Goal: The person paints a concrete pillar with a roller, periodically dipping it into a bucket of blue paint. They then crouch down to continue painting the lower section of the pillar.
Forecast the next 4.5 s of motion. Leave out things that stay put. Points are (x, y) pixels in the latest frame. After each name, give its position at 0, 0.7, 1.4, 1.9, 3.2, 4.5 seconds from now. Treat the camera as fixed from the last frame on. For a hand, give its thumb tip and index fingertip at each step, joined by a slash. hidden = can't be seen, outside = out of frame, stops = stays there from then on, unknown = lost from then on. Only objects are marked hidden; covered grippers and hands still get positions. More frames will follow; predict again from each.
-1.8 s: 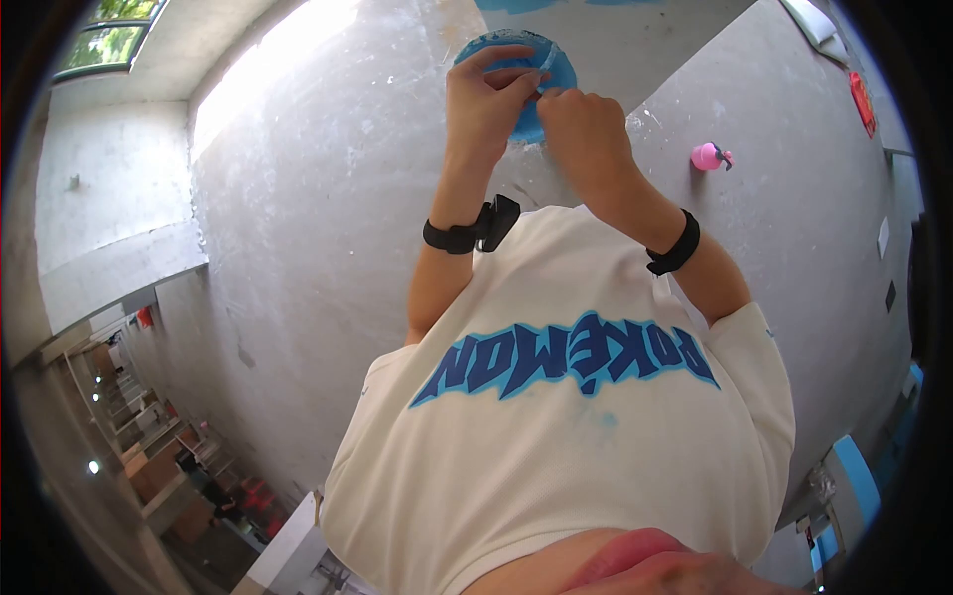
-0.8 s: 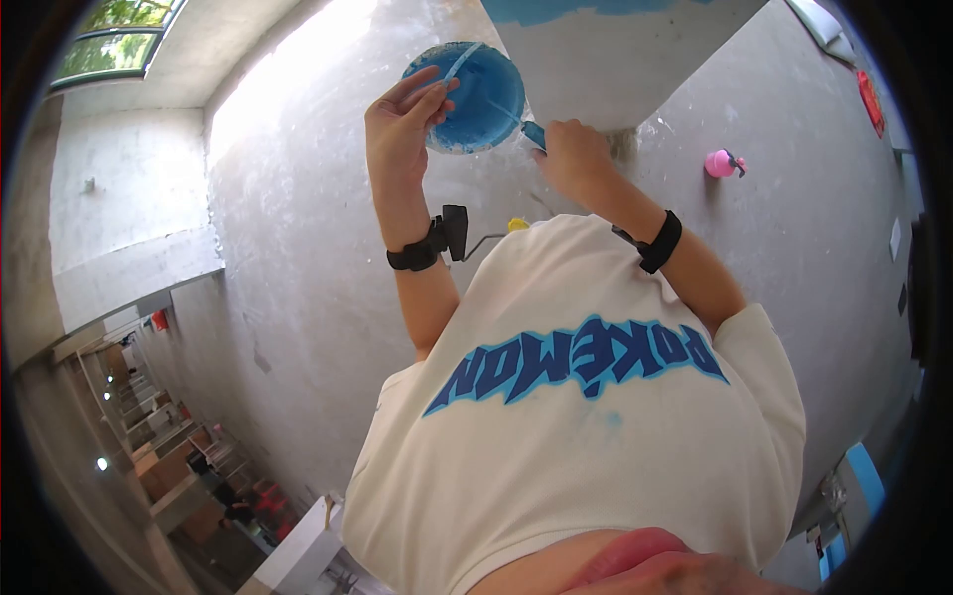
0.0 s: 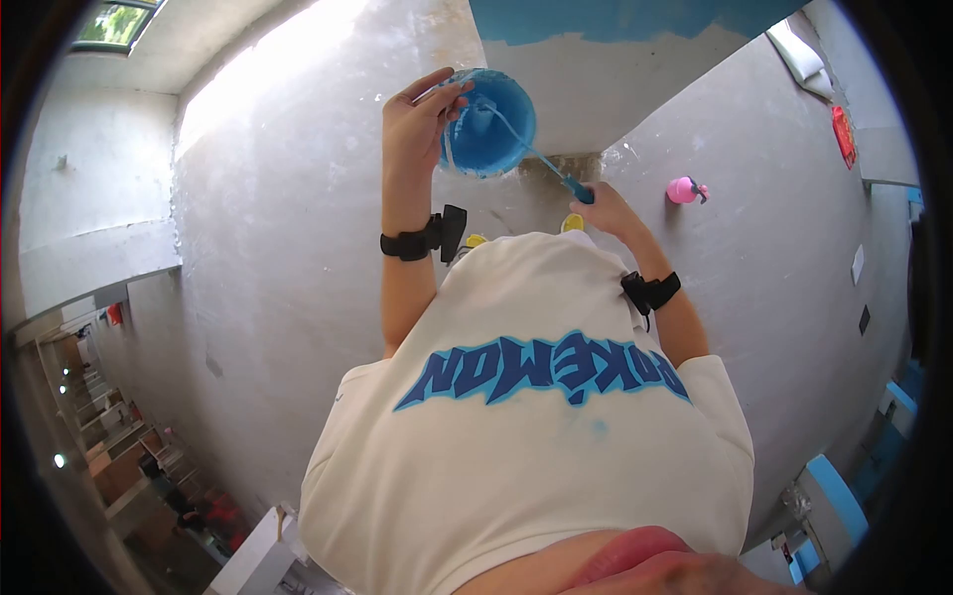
blue paint bucket: (485, 123) (482, 121) (484, 120) (482, 115) (457, 126) (435, 133)
small paint roller: (533, 152) (559, 132) (558, 138) (552, 161) (617, 45) (747, 53)
left hand: (455, 85)/(452, 72) (455, 77)/(451, 62) (456, 77)/(448, 61) (452, 78)/(446, 61) (423, 105)/(418, 99) (391, 124)/(377, 119)
right hand: (573, 200)/(587, 203) (585, 188)/(601, 203) (584, 190)/(593, 199) (603, 197)/(609, 194) (666, 82)/(683, 106) (746, 106)/(753, 128)

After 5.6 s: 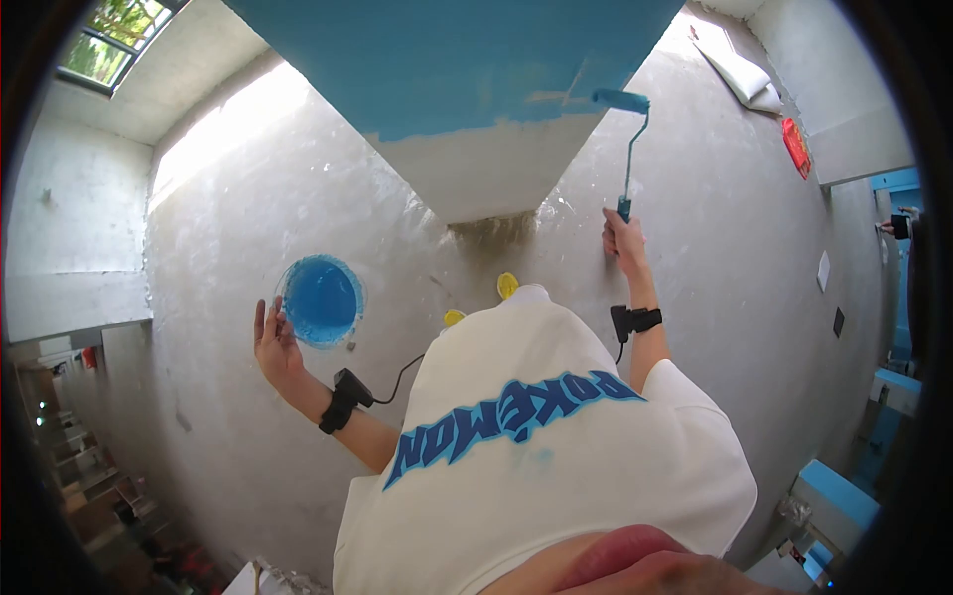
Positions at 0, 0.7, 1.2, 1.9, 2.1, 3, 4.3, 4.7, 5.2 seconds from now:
blue paint bucket: (322, 299) (317, 294) (323, 289) (327, 285) (326, 288) (336, 286) (326, 292) (320, 288) (316, 284)
small paint roller: (630, 152) (610, 148) (618, 146) (588, 130) (581, 147) (602, 53) (589, 30) (564, 42) (570, 130)
left hand: (272, 311)/(265, 300) (272, 299)/(265, 290) (281, 287)/(273, 277) (285, 285)/(279, 275) (286, 285)/(279, 275) (296, 282)/(288, 269) (287, 285)/(280, 275) (279, 290)/(272, 281) (275, 288)/(267, 279)
right hand: (607, 210)/(618, 226) (595, 200)/(610, 211) (604, 207)/(617, 226) (574, 189)/(579, 203) (573, 207)/(582, 218) (575, 135)/(587, 171) (577, 131)/(596, 171) (552, 119)/(565, 145) (566, 189)/(573, 207)

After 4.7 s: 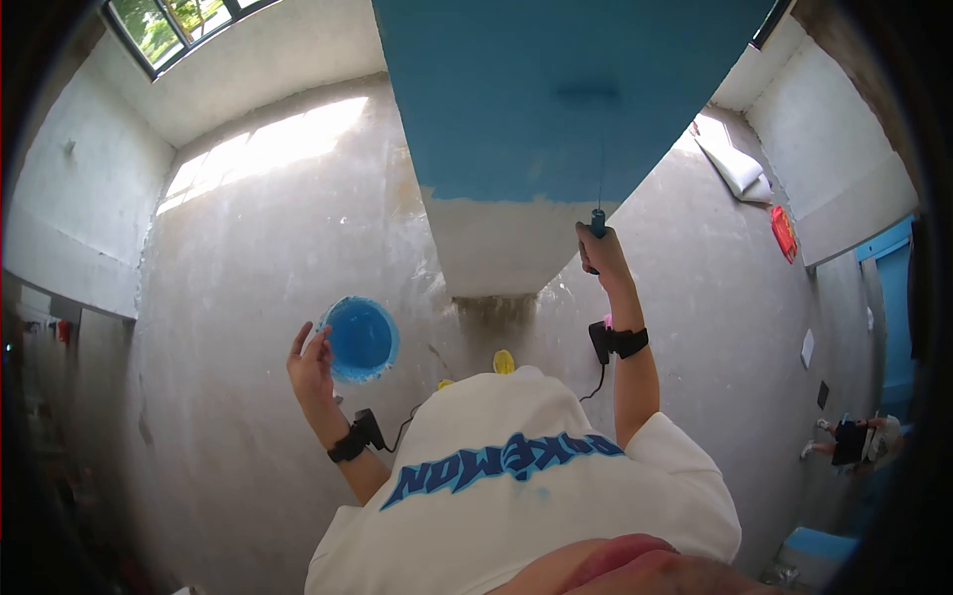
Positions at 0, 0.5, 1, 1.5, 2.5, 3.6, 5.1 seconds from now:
small paint roller: (602, 161) (588, 230) (635, 184) (579, 190) (593, 256) (577, 239) (490, 269)
left hand: (322, 333)/(312, 323) (319, 331)/(308, 320) (321, 330)/(310, 321) (306, 335)/(294, 329) (312, 338)/(301, 328) stops
right hand: (582, 224)/(590, 247) (578, 281)/(583, 297) (613, 245)/(620, 271) (557, 242)/(564, 261) (559, 310)/(567, 331) (550, 294)/(559, 314) (496, 278)/(506, 284)

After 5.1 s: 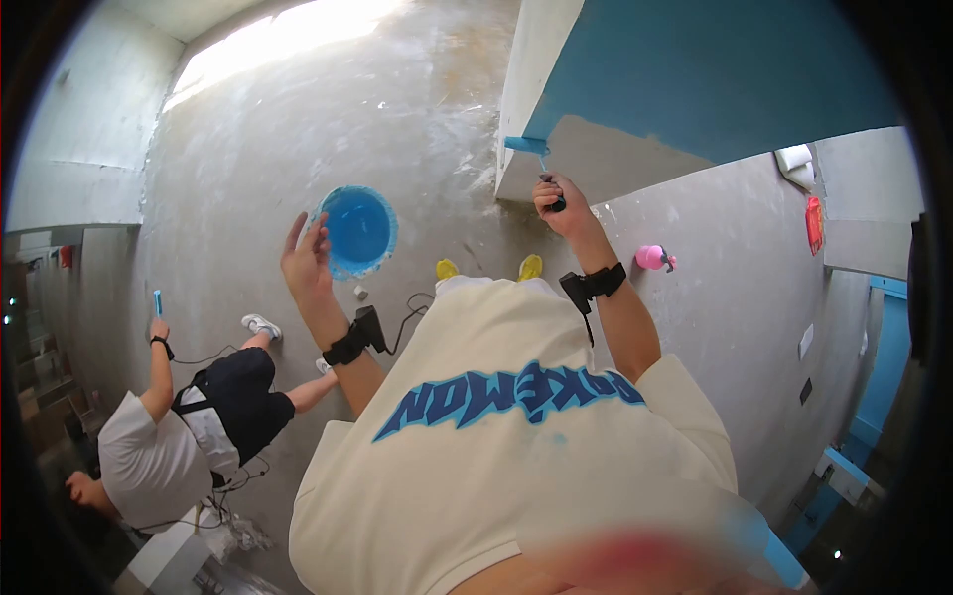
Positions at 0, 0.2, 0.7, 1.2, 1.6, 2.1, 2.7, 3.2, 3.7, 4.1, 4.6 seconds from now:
small paint roller: (542, 162) (552, 154) (584, 150) (551, 167) (599, 186) (558, 190) (617, 197) (566, 203) (575, 200) (630, 239) (638, 220)
left hand: (318, 224)/(308, 214) (319, 223)/(308, 213) (323, 221)/(312, 211) (323, 219)/(313, 208) (326, 221)/(316, 208) (323, 220)/(314, 207) (330, 221)/(320, 208) stops
right hand: (547, 174)/(558, 183) (564, 170)/(576, 179) (607, 189)/(613, 202) (565, 183)/(575, 194) (624, 230)/(627, 243) (557, 199)/(564, 208) (638, 239)/(643, 252) (576, 218)/(579, 225) (580, 221)/(587, 232) (633, 279)/(633, 293) (654, 256)/(657, 270)

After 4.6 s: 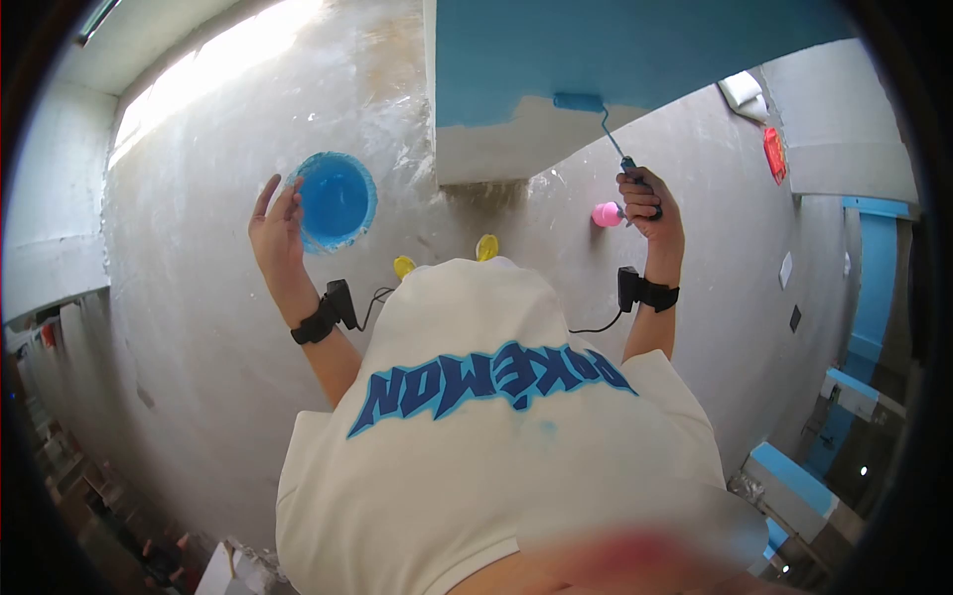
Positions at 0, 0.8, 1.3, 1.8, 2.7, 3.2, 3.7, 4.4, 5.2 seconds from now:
small paint roller: (609, 135) (625, 119) (549, 141) (567, 130) (538, 76) (592, 26) (550, 99) (573, 131) (555, 140)
right hand: (634, 168)/(641, 180) (657, 170)/(659, 182) (562, 167)/(570, 179) (579, 190)/(580, 211) (532, 130)/(522, 149) (570, 84)/(551, 105) (546, 149)/(536, 171) (561, 190)/(565, 209) (547, 193)/(548, 208)

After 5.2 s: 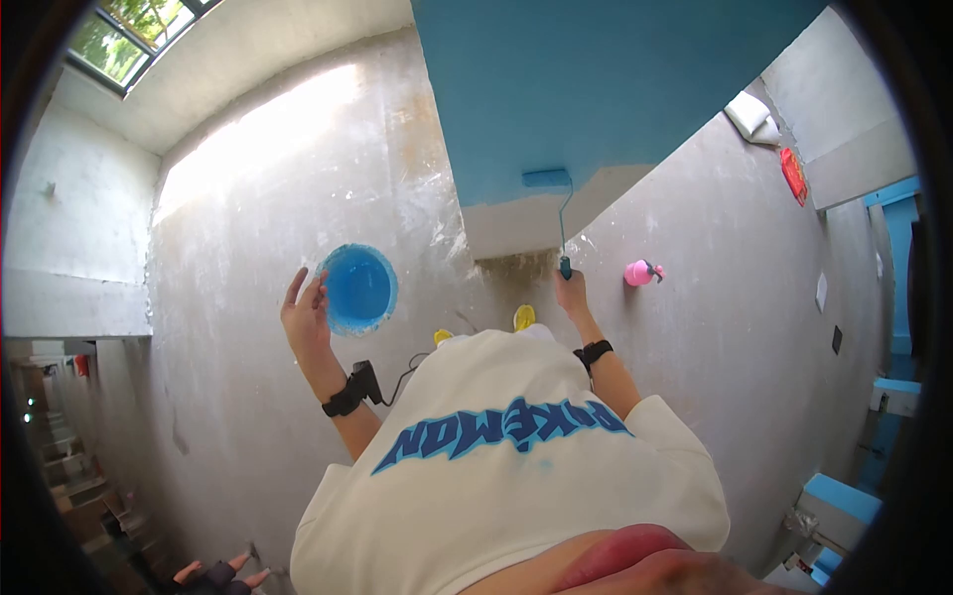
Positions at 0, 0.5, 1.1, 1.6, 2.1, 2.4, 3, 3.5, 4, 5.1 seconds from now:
blue paint bucket: (357, 289) (356, 289) (355, 293) (351, 290) (346, 293) (349, 285) (360, 286) (364, 282) (384, 286) (386, 281)
small paint roller: (561, 217) (600, 133) (580, 199) (680, 221) (657, 169) (606, 200) (625, 181) (571, 208) (579, 230) (431, 281)
left hand: (318, 280)/(308, 270) (319, 281)/(308, 271) (317, 284)/(309, 274) (315, 282)/(305, 274) (298, 289)/(288, 283) (304, 284)/(294, 277) (322, 277)/(314, 269) (329, 268)/(321, 255) (348, 263)/(340, 239) (364, 270)/(355, 242)
right hand: (558, 270)/(560, 284) (574, 211)/(580, 240) (576, 256)/(580, 276) (642, 268)/(646, 283) (634, 210)/(636, 230) (594, 252)/(595, 267) (601, 248)/(604, 268) (563, 261)/(563, 276) (592, 304)/(598, 317) (459, 302)/(475, 303)

